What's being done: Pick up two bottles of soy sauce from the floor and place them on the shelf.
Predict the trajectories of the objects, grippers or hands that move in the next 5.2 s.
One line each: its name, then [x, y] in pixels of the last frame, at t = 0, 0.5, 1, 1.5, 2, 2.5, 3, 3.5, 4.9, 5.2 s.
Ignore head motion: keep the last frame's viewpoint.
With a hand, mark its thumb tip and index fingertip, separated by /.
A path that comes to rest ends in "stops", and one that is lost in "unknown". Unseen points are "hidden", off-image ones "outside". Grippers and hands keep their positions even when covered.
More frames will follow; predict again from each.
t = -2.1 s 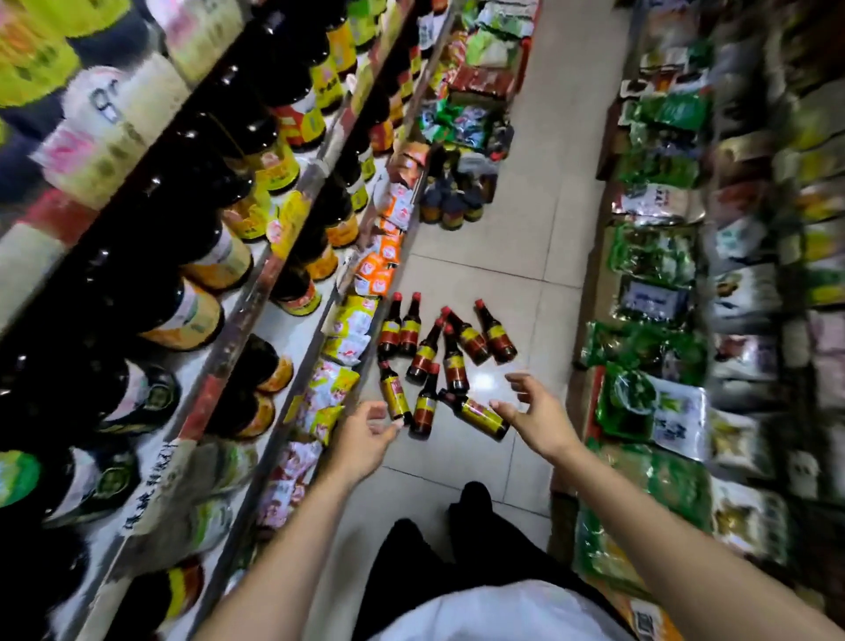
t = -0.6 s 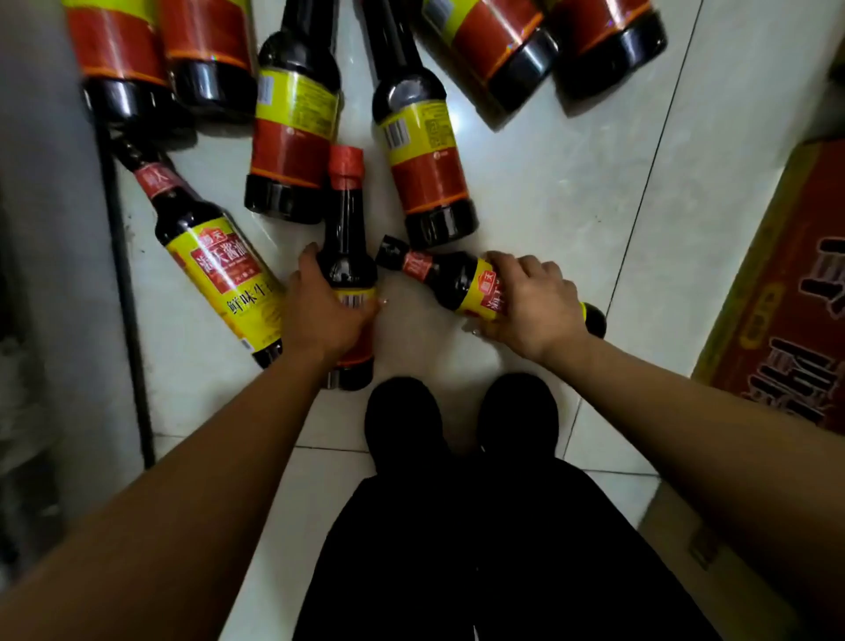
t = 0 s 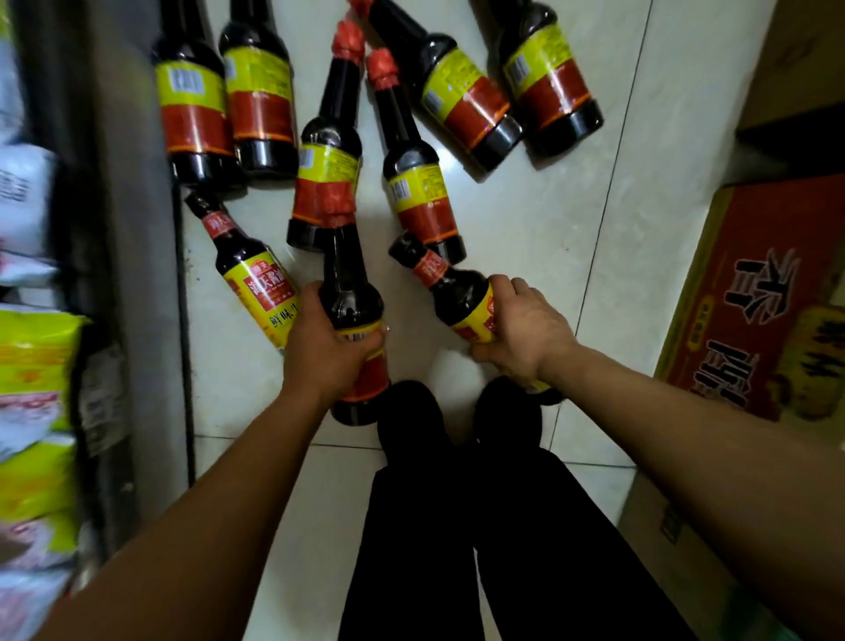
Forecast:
red-capped soy sauce bottle: [354, 330] [221, 415] hidden hidden hidden hidden hidden hidden hidden hidden
black-capped yellow-label soy sauce bottle: [483, 321] [645, 385] hidden hidden hidden hidden hidden hidden hidden hidden
left hand: [381, 329]/[340, 280] [325, 433]/[152, 267] unknown
right hand: [464, 351]/[484, 284] [579, 483]/[625, 260] unknown

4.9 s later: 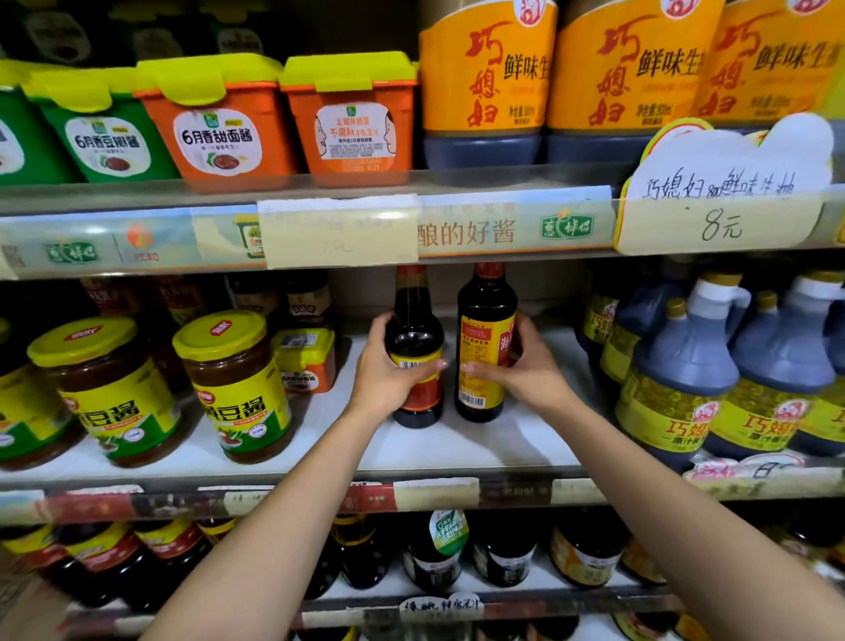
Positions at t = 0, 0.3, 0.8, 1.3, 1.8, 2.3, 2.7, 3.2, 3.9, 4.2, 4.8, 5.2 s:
red-capped soy sauce bottle: [415, 354] [414, 356] [410, 353] [410, 352] [411, 360] [404, 357] [404, 356] [401, 338] [396, 295] [391, 290] [390, 291] [391, 300]
black-capped yellow-label soy sauce bottle: [483, 346] [485, 348] [485, 348] [477, 347] [476, 349] [484, 349] [484, 350] [479, 336] [457, 287] [457, 280] [454, 282] [451, 294]
left hand: [446, 362]/[405, 314] [436, 406]/[383, 334] [439, 399]/[399, 362] [453, 409]/[403, 366] [419, 429]/[402, 373] [428, 421]/[397, 373] [430, 417]/[396, 370] [416, 377]/[390, 340] [408, 329]/[385, 309] [401, 324]/[377, 304] [401, 323]/[373, 302] [408, 361]/[389, 337]
right hand: [464, 369]/[492, 312] [475, 409]/[499, 353] [463, 403]/[489, 355] [446, 408]/[481, 358] [464, 413]/[487, 362] [458, 410]/[480, 366] [459, 411]/[486, 362] [458, 396]/[485, 351] [442, 337]/[468, 304] [442, 331]/[467, 298] [438, 329]/[466, 295] [443, 349]/[473, 317]

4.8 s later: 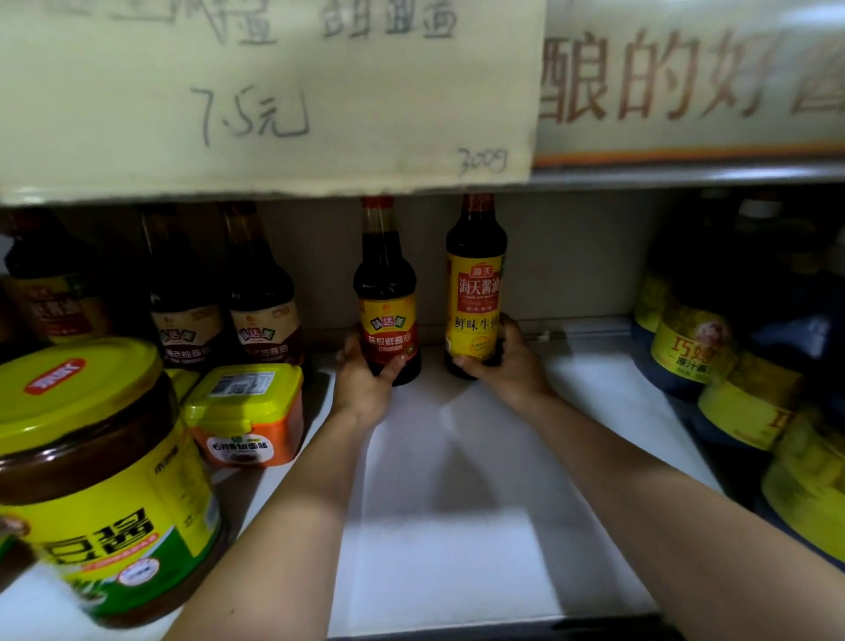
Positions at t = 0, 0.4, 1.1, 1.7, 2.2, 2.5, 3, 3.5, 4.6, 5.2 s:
left hand: [402, 352]/[360, 322] [415, 411]/[385, 374] outside outside outside outside outside outside outside outside
right hand: [453, 360]/[487, 312] [470, 392]/[506, 342] outside unknown

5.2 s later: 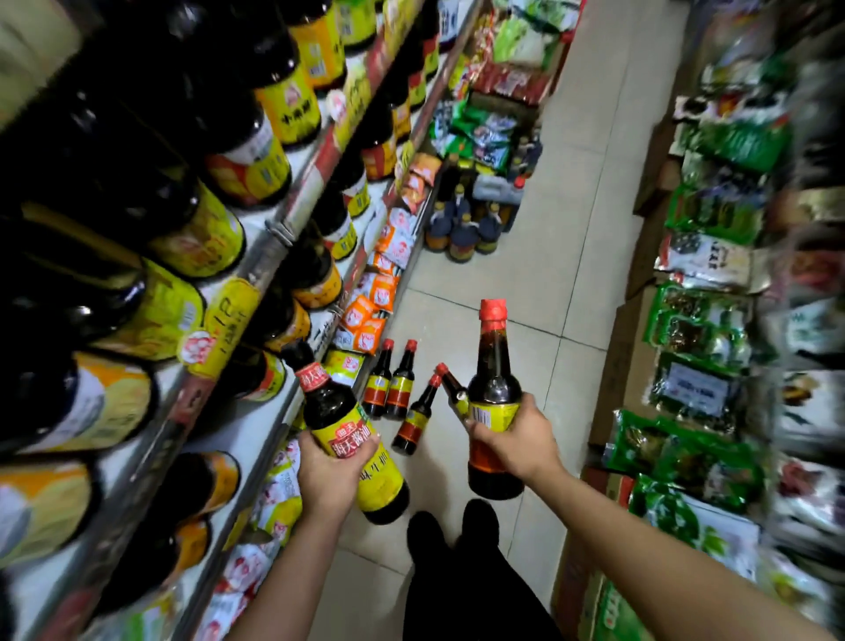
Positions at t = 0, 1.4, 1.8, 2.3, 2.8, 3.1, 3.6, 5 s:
black-capped yellow-label soy sauce bottle: [350, 443] [149, 472] outside hidden hidden hidden hidden hidden
red-capped soy sauce bottle: [495, 415] [502, 336] [384, 398] outside hidden hidden hidden hidden
left hand: [387, 435]/[337, 426] [230, 471]/[83, 407] outside unknown
right hand: [467, 419]/[505, 401] [449, 368]/[500, 287] [339, 455]/[361, 338] outside unknown

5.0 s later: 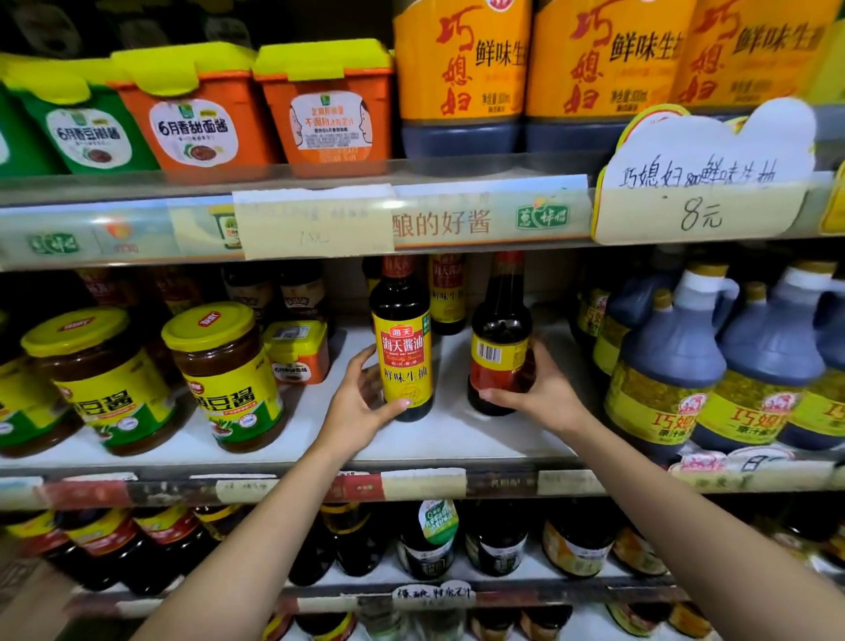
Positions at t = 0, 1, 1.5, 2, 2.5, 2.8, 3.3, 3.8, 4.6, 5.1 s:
black-capped yellow-label soy sauce bottle: [403, 341] [406, 342] [406, 342] [406, 344] [406, 342] [406, 341] [406, 341] [405, 341] [389, 327] [384, 313]
red-capped soy sauce bottle: [499, 346] [498, 345] [489, 346] [489, 348] [490, 346] [494, 346] [496, 346] [502, 345] [512, 319] [518, 292]
left hand: [412, 403]/[380, 344] [409, 402]/[385, 348] [408, 403]/[386, 349] [408, 404]/[386, 351] [408, 403]/[388, 352] [408, 403]/[388, 353] [409, 404]/[388, 353] [426, 405]/[393, 355] [406, 384]/[385, 339] [400, 369]/[383, 325]
right hand: [481, 393]/[507, 337] [482, 386]/[514, 328] [461, 384]/[503, 338] [470, 395]/[491, 350] [484, 401]/[497, 343] [479, 399]/[494, 353] [487, 405]/[510, 350] [483, 407]/[510, 356] [490, 365]/[518, 327] [497, 338]/[522, 306]

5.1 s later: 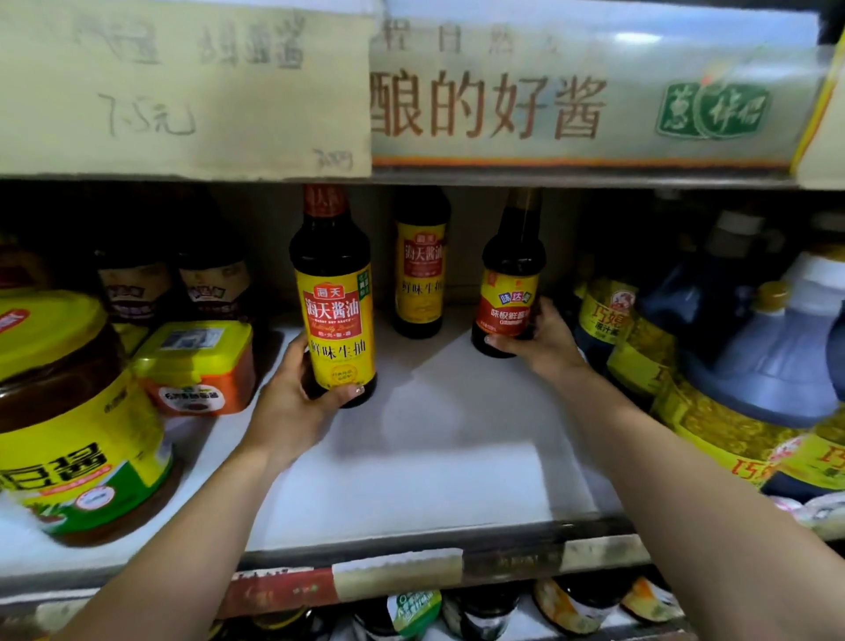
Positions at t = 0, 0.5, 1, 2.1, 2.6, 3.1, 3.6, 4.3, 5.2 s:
left hand: [359, 388]/[334, 327] [363, 389]/[337, 325] [363, 380]/[331, 322] [468, 487]/[476, 483] outside outside outside outside outside
right hand: [484, 343]/[513, 302] [478, 323]/[516, 290] [481, 319]/[521, 289] [599, 562]/[604, 518] outside unknown

